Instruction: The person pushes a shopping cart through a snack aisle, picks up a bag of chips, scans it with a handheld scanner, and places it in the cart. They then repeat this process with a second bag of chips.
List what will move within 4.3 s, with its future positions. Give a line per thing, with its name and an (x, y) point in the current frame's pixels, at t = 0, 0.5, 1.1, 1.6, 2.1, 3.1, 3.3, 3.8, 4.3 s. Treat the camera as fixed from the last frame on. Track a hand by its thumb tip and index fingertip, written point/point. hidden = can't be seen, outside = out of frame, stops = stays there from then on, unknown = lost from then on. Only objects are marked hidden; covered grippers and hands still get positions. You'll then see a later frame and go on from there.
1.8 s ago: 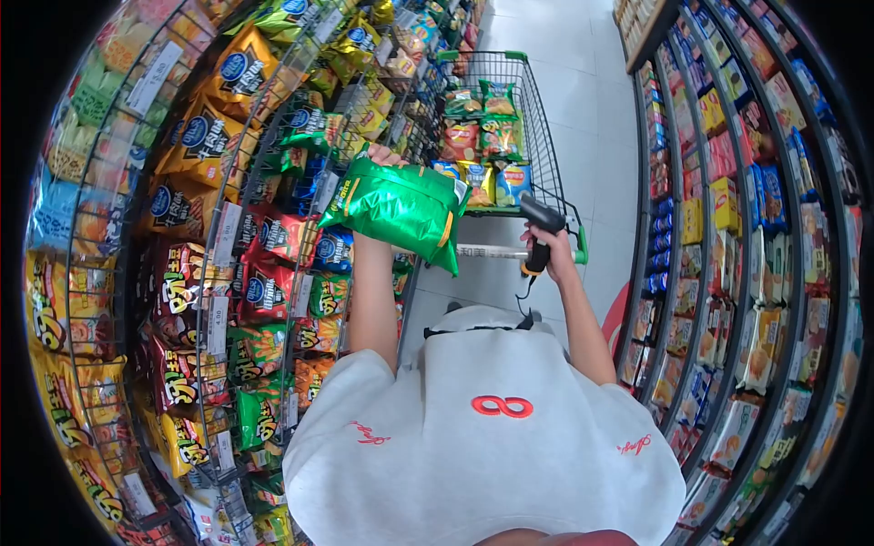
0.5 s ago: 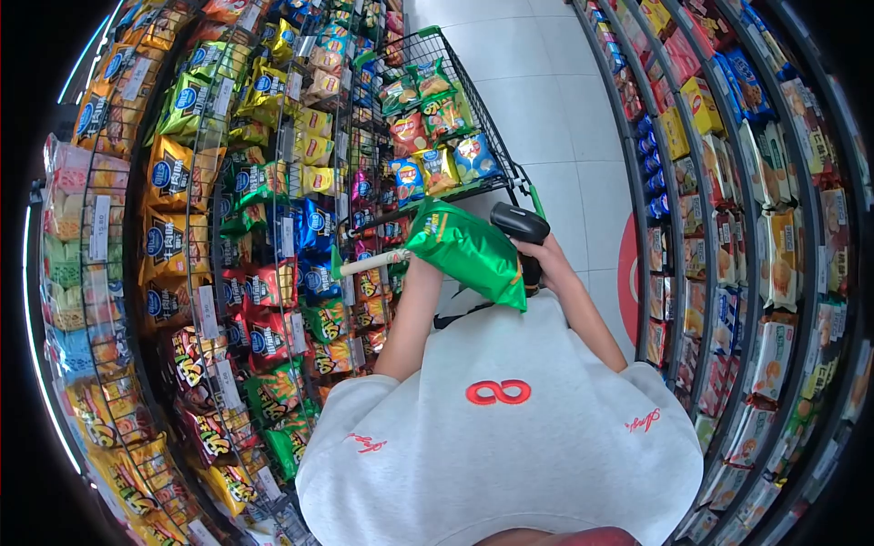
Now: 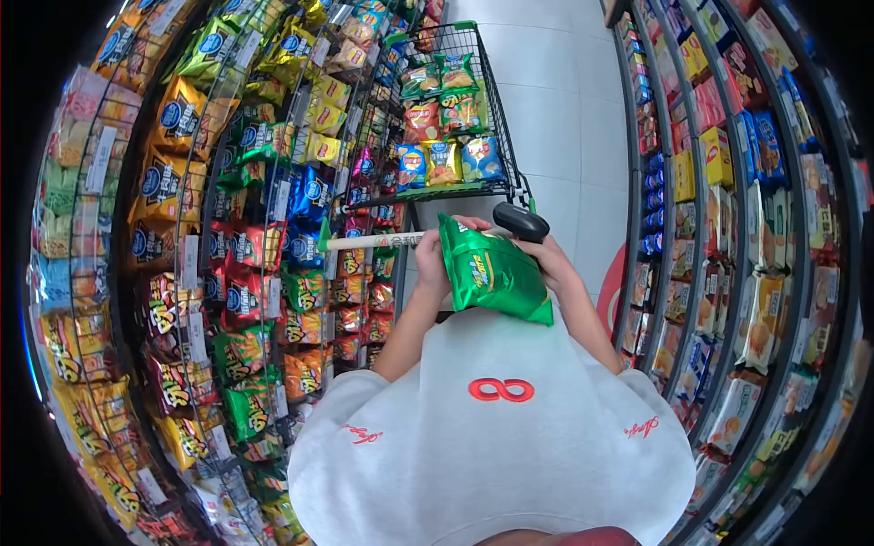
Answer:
shopping cart with green trim: (448, 134) (448, 134) (448, 134) (448, 134) (448, 134) (456, 101) (460, 81) (452, 41) (451, 14)
black handheld barcode scanner: (520, 225) (507, 200) (505, 199) (506, 197) (506, 198) (531, 145) (531, 112) (524, 44) (511, 8)
green Copico chip bag: (494, 273) (488, 232) (400, 139) (404, 156) (460, 12) stops
left hand: (441, 227)/(473, 226) (453, 210)/(466, 202) (382, 135)/(380, 144) (395, 163)/(390, 169) (393, 154)/(396, 155) (415, 179)/(407, 192) (420, 149)/(413, 162) (417, 75)/(412, 87) (414, 33)/(411, 44)
right hand: (512, 241)/(513, 234) (498, 213)/(499, 210) (497, 197)/(496, 204) (498, 196)/(498, 201) (496, 198)/(497, 203) (523, 150)/(520, 153) (523, 116)/(521, 121) (516, 47)/(514, 52) (505, 9)/(504, 15)

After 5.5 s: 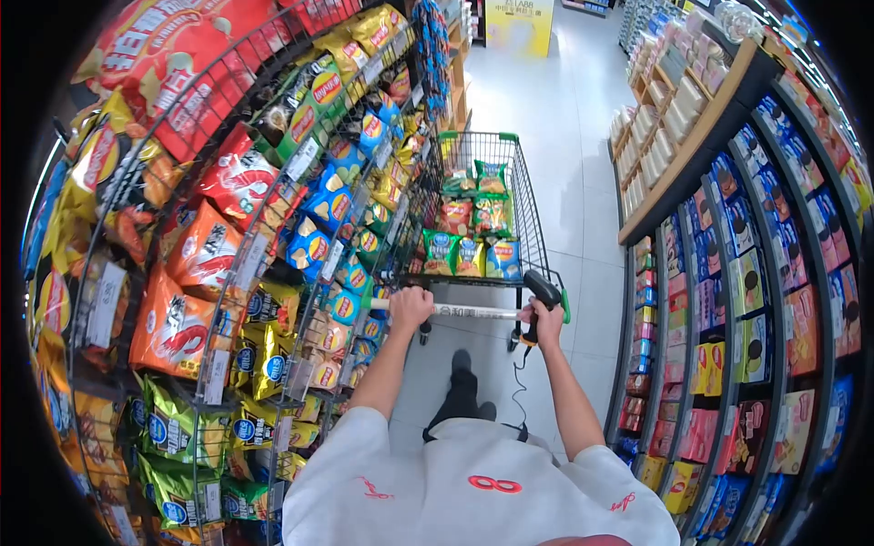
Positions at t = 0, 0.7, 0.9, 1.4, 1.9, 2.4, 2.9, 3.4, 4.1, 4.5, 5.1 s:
shopping cart with green trim: (478, 225) (481, 167) (483, 158) (491, 145) (500, 132) (503, 125) (500, 131) (487, 151) (476, 175) (478, 189) (479, 230)
black handheld barcode scanner: (541, 292) (541, 207) (538, 195) (543, 177) (544, 158) (550, 147) (554, 154) (549, 183) (539, 221) (538, 240) (543, 305)
left hand: (426, 290)/(418, 298) (445, 202)/(439, 211) (450, 185)/(445, 195) (462, 166)/(457, 175) (470, 150)/(465, 158) (477, 138)/(472, 147) (479, 149)/(474, 157) (464, 175)/(459, 184) (444, 212)/(439, 221) (442, 239)/(438, 247) (440, 304)/(435, 311)
right hand: (533, 299)/(530, 301) (530, 215)/(537, 218) (530, 206)/(539, 209) (539, 185)/(544, 183) (542, 167)/(547, 162) (547, 154)/(552, 153) (551, 162)/(555, 160) (543, 192)/(549, 186) (533, 232)/(537, 228) (532, 251)/(537, 246) (538, 319)/(548, 313)

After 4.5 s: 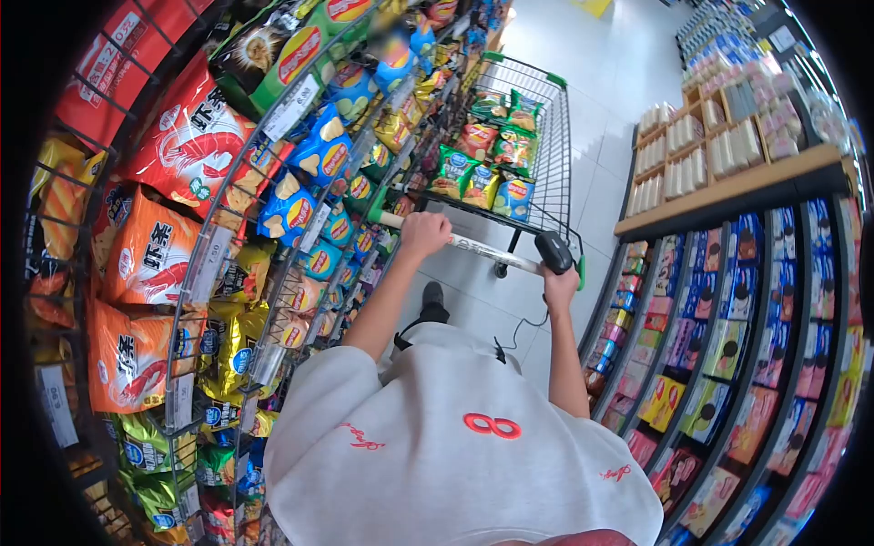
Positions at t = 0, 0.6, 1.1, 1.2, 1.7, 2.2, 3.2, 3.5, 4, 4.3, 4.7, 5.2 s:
shopping cart with green trim: (500, 156) (489, 209) (461, 252) (455, 259) (422, 300) (405, 337) (387, 409) (375, 410) (368, 416) stops
black handheld barcode scanner: (553, 253) (537, 324) (529, 375) (524, 382) (487, 418) (432, 456) (435, 506) (435, 511) (428, 515) (427, 515) (427, 517) (395, 535)
yellow Copico chip bag: (223, 414) (223, 414) (223, 414) (223, 414) (223, 414) (223, 414) (223, 414) (223, 414) (219, 399) (220, 448) (240, 497) (253, 505)
left hand: (447, 222)/(440, 227) (429, 296)/(421, 301) (415, 358)/(407, 362) (410, 366)/(402, 371) (371, 401)/(367, 402) (336, 421)/(332, 420) (351, 485)/(347, 477) (286, 471)/(285, 465) (201, 415)/(202, 404) (218, 460)/(215, 456) (213, 497)/(211, 489) (223, 479)/(225, 481)
right hand: (544, 263)/(550, 258) (527, 336)/(539, 333) (515, 383)/(524, 380) (511, 389)/(520, 385) (474, 423)/(482, 421) (424, 463)/(433, 462) (428, 512)/(436, 511) (427, 515)/(433, 512) (419, 519)/(427, 517) (417, 518)/(427, 516) (419, 520)/(424, 517) (383, 535)/(385, 529)

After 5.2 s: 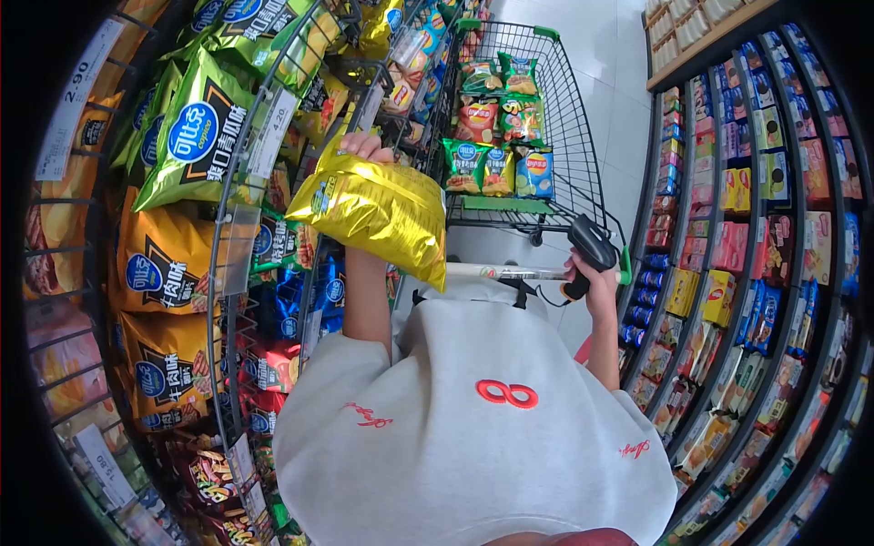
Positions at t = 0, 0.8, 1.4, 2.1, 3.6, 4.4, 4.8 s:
shopping cart with green trim: (504, 139) (504, 139) (504, 139) (504, 139) (525, 118) (550, 86) (550, 66)
black handheld barcode scanner: (590, 248) (490, 241) (508, 237) (589, 246) (586, 239) (630, 180) (624, 135)
yellow Copico chip bag: (376, 212) (386, 237) (391, 230) (465, 165) (529, 55) stops
left hand: (337, 146)/(339, 150) (368, 161)/(366, 168) (374, 155)/(372, 160) (419, 120)/(431, 117) (471, 165)/(469, 169) (504, 161)/(493, 170) (496, 116)/(483, 126)
right hand: (573, 259)/(573, 249) (480, 270)/(478, 248) (496, 262)/(493, 242) (574, 248)/(574, 249) (574, 244)/(574, 244) (621, 197)/(629, 192) (620, 151)/(625, 150)

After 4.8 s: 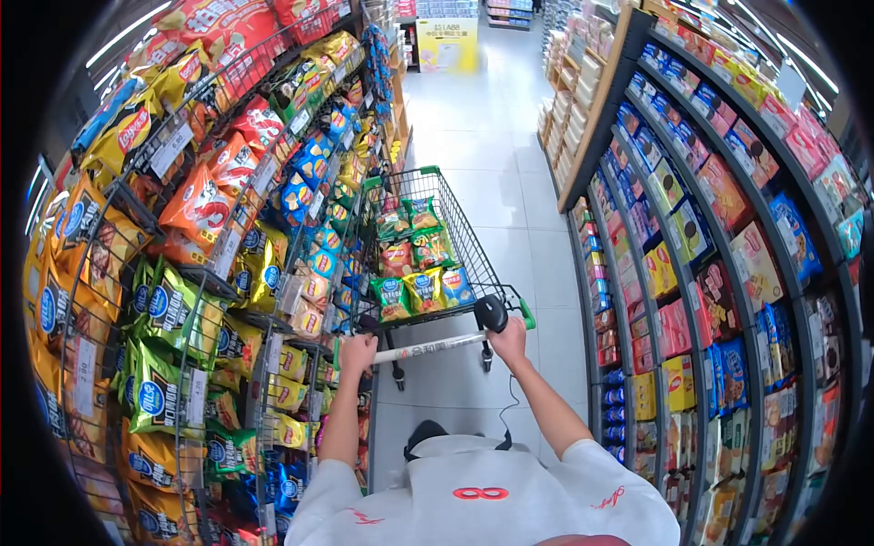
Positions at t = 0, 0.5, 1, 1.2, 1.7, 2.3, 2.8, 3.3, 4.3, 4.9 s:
shopping cart with green trim: (425, 262) (419, 231) (419, 201) (423, 193) (434, 169) (444, 152) (444, 147) (443, 135) (438, 127) (437, 145)
black handheld barcode scanner: (490, 315) (488, 269) (480, 234) (484, 222) (498, 185) (507, 161) (504, 155) (499, 138) (484, 127) (480, 159)
left hand: (375, 338)/(369, 347) (378, 290)/(372, 298) (381, 245)/(372, 256) (387, 234)/(379, 243) (407, 201)/(400, 210) (425, 179)/(419, 188) (423, 170)/(418, 178) (423, 154)/(418, 162) (413, 140)/(409, 147) (401, 163)/(396, 170)
right hand: (491, 332)/(496, 329) (486, 286)/(490, 286) (477, 247)/(483, 245) (481, 234)/(487, 231) (493, 197)/(497, 194) (504, 170)/(509, 167) (501, 165)/(505, 160) (498, 148)/(501, 144) (485, 133)/(488, 135) (479, 165)/(485, 165)

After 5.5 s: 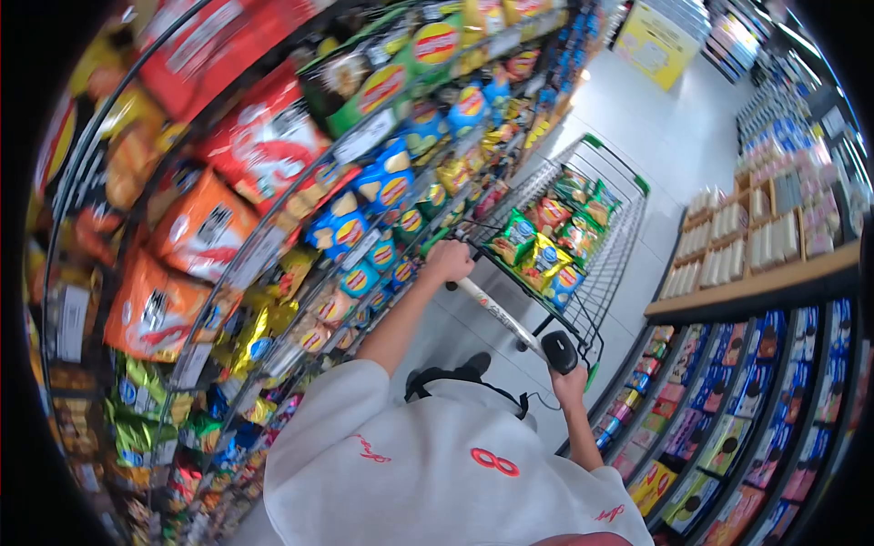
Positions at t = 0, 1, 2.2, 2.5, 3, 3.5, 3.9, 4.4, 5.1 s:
shopping cart with green trim: (564, 238) (464, 282) (440, 422) (422, 450) (402, 474) (355, 505) (327, 515) (315, 535) outside
black handheld barcode scanner: (559, 352) (465, 415) (442, 494) (433, 523) (427, 543) outside outside outside outside
left hand: (465, 256)/(456, 257) (368, 317)/(363, 317) (347, 414)/(343, 407) (339, 450)/(334, 444) (339, 479)/(335, 473) (311, 506)/(310, 499) (285, 516)/(284, 510) (265, 514)/(262, 509) (247, 518)/(247, 513)
right hand: (545, 358)/(553, 355) (450, 424)/(457, 419) (429, 499)/(441, 499) (420, 527)/(431, 528) (416, 545)/(425, 542) outside outside outside outside

